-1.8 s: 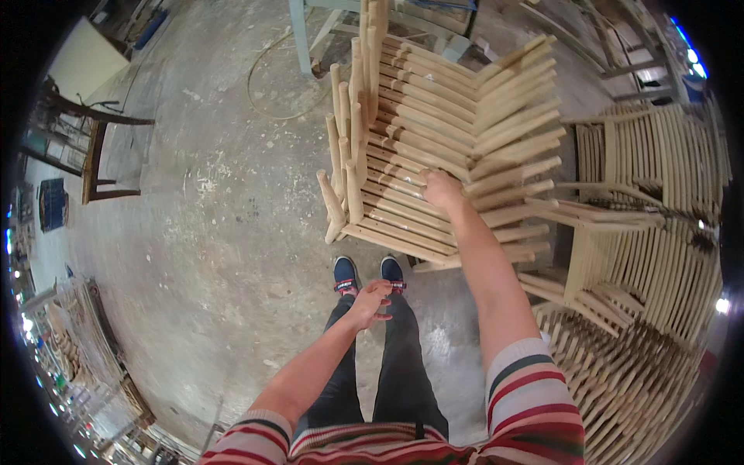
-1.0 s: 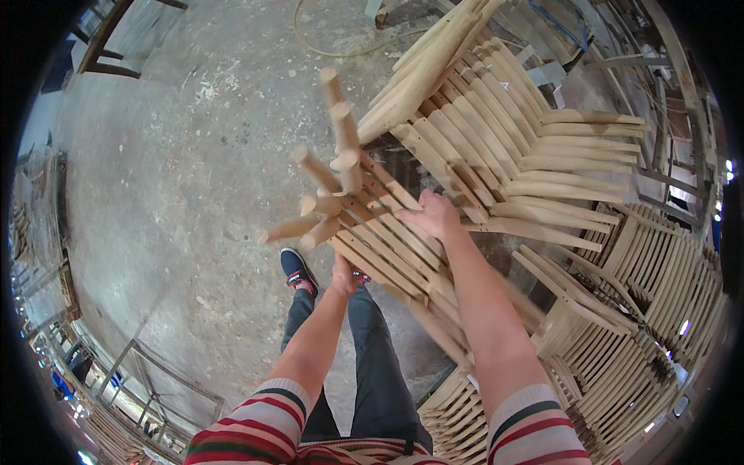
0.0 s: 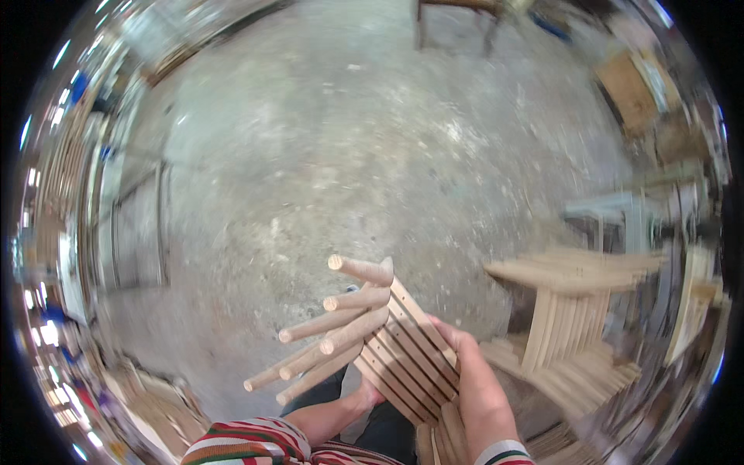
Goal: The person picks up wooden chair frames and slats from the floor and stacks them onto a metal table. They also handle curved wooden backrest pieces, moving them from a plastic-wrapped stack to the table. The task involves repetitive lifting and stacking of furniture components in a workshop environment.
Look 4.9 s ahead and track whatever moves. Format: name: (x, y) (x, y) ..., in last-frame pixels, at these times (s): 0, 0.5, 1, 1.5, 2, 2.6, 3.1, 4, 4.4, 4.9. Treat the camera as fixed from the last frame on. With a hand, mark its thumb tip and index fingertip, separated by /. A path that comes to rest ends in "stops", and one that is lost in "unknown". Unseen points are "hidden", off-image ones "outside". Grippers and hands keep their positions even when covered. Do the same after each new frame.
bundle of wooden chair side frames: (407, 355) (372, 337) (263, 306) (198, 272) (182, 245) (176, 236) (191, 281) stops
left hand: (376, 353)/(401, 353) (364, 355)/(381, 333) (285, 339)/(285, 301) (225, 297)/(219, 273) (198, 264)/(195, 249) (191, 250)/(207, 237) (201, 288)/(212, 291) (244, 209)/(249, 206) (481, 338)/(470, 330) (594, 314)/(585, 311)
right hand: (424, 314)/(414, 327) (333, 302)/(346, 304) (225, 286)/(249, 286) (189, 279)/(210, 275) (184, 254)/(199, 250) (173, 243)/(174, 241) (217, 199)/(222, 196) (385, 355)/(388, 352) (525, 405)/(519, 403) (581, 406)/(572, 408)

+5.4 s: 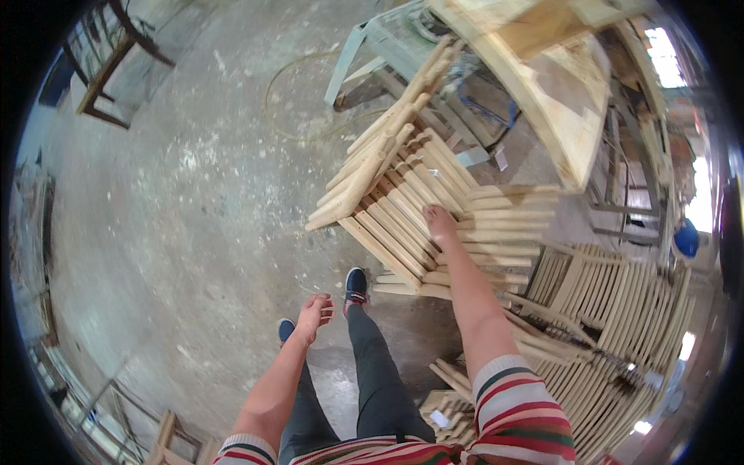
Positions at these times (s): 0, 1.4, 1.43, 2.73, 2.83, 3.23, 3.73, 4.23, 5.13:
bundle of wooden chair side frames: (395, 227) (342, 292) (351, 292) outside outside outside (197, 446) (194, 443) (189, 432)
left hand: (325, 295)/(331, 294) (314, 301)/(331, 291) (314, 304)/(331, 294) outside outside outside/(234, 464) (212, 449)/(202, 444) (206, 437)/(200, 432) (208, 433)/(201, 428)
right hand: (422, 209)/(428, 206) (346, 247)/(349, 258) (344, 249)/(348, 259) outside outside outside (203, 455)/(200, 446) (190, 453)/(192, 454) (194, 441)/(192, 431)

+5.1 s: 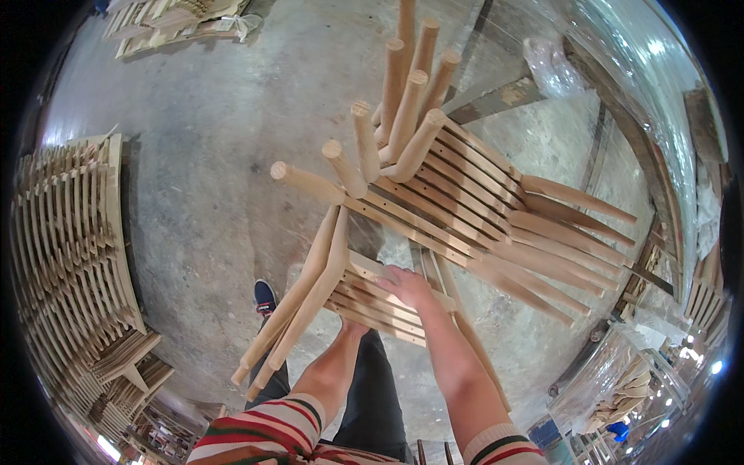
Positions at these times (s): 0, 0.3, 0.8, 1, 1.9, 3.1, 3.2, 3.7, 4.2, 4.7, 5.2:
bundle of wooden chair side frames: (381, 299) (343, 299) (266, 231) (292, 186) (310, 139) stops
left hand: (338, 287)/(361, 277) (298, 289)/(326, 278) (229, 191)/(256, 190) (252, 131)/(279, 142) (249, 144)/(261, 139) (374, 127)/(402, 136) (370, 124)/(392, 137) (402, 25)/(412, 57) (188, 274)/(188, 248) (222, 421)/(226, 412) (241, 439)/(243, 431)
right hand: (374, 281)/(387, 264) (340, 279)/(356, 266) (273, 197)/(291, 201) (285, 150)/(301, 156) (258, 392)/(259, 387) (209, 382)/(201, 366) (208, 381)/(200, 364) (196, 373)/(189, 350) (165, 368)/(163, 354) (135, 362)/(135, 355) (161, 399)/(159, 394)

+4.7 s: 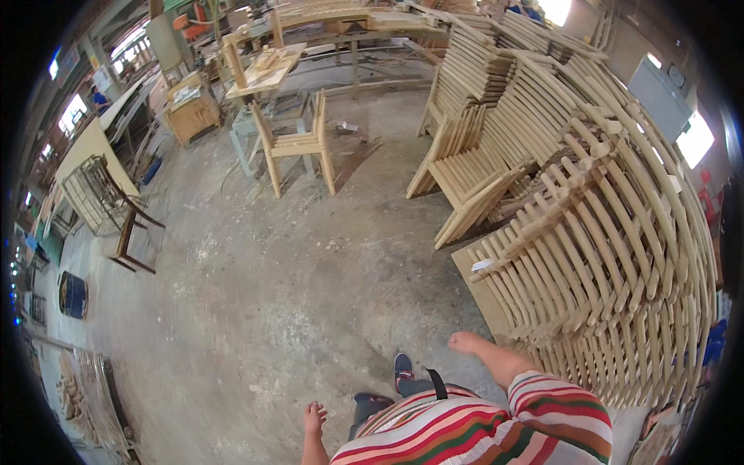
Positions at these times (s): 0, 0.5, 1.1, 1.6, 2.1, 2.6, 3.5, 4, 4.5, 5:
small bundle of wooden chair side frames: (296, 139) (296, 139) (296, 139) (297, 139) (303, 143) (299, 160) (289, 200) (275, 332) (349, 449) outside
single wooden chair side frame: (295, 150) (295, 150) (295, 150) (295, 150) (298, 152) (297, 165) (309, 263) (350, 359) (396, 432) outside
left hand: (314, 400)/(316, 399) (287, 340)/(291, 344) (230, 298)/(234, 304) (300, 261)/(307, 268) (310, 253)/(317, 260) (303, 179)/(301, 189) (301, 259)/(304, 259) (342, 365)/(346, 365) (388, 441)/(393, 440) outside
right hand: (445, 347)/(448, 345) (405, 298)/(409, 300) (313, 208)/(316, 208) (300, 146)/(299, 138) (292, 145)/(293, 137) (293, 160)/(284, 148) (294, 199)/(284, 193) (282, 319)/(264, 327) (344, 436)/(329, 451) outside

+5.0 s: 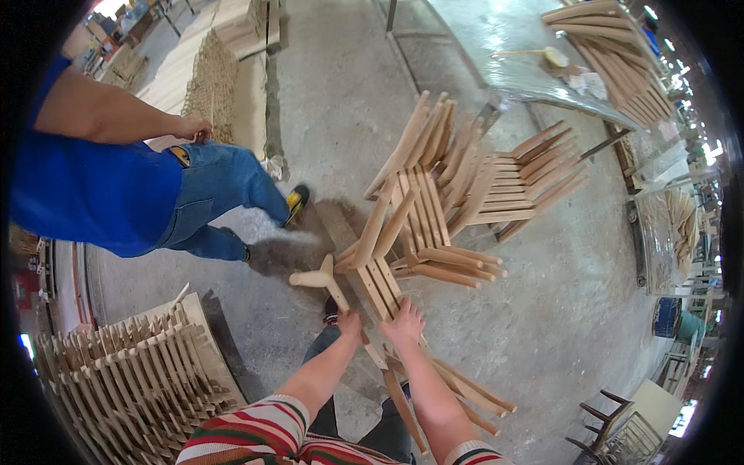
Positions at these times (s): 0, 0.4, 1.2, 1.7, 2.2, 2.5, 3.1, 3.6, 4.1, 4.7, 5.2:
small bundle of wooden chair side frames: (382, 291) (381, 214) (392, 212) hidden hidden hidden hidden hidden hidden hidden hidden
single wooden chair side frame: (349, 316) (359, 236) (370, 213) hidden hidden hidden hidden hidden hidden hidden hidden
metal cart loaded with curved wooden backrests: (668, 238) (668, 238) (668, 238) (668, 238) (668, 238) (668, 238) (668, 238) (668, 238) (673, 217) (671, 218) (659, 231)
left hand: (354, 307)/(346, 302) (357, 221)/(360, 231) (389, 225)/(374, 230) (513, 180)/(495, 170) (624, 210)/(614, 199) (658, 214)/(653, 211) (660, 176)/(658, 176) (675, 157)/(674, 157) (698, 159)/(696, 157) (698, 170)/(697, 169) (702, 175)/(703, 174)
right hand: (380, 324)/(405, 297) (373, 240)/(394, 224) (484, 353)/(482, 340) (617, 290)/(609, 278) (614, 291)/(610, 291) (605, 342)/(601, 342) (659, 243)/(657, 244) (664, 240)/(661, 241) (696, 280)/(694, 282) (697, 224)/(695, 222) (693, 211)/(691, 205)

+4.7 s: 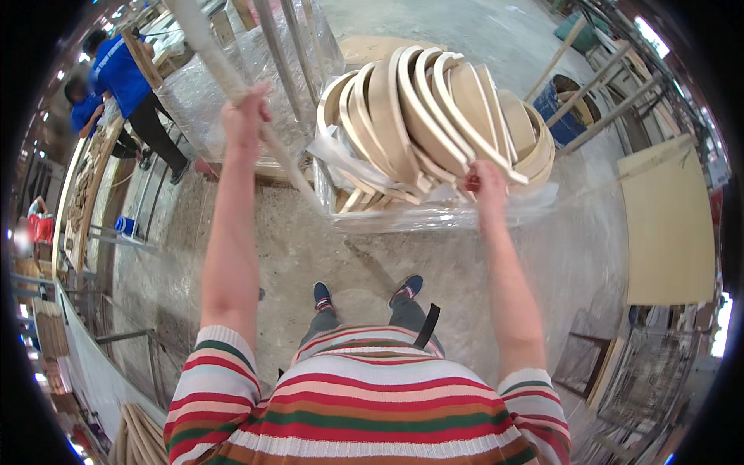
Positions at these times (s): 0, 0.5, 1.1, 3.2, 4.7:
metal cart loaded with curved wooden backrests: (428, 139) (440, 169) (454, 231) (480, 267) (466, 248)
left hand: (264, 85)/(262, 96) (227, 202)/(221, 184) (188, 128)/(196, 119) (491, 11)/(491, 13) (209, 276)/(243, 297)
right hand: (481, 162)/(471, 164) (395, 292)/(372, 286) (344, 365)/(360, 363) outside (249, 334)/(267, 360)

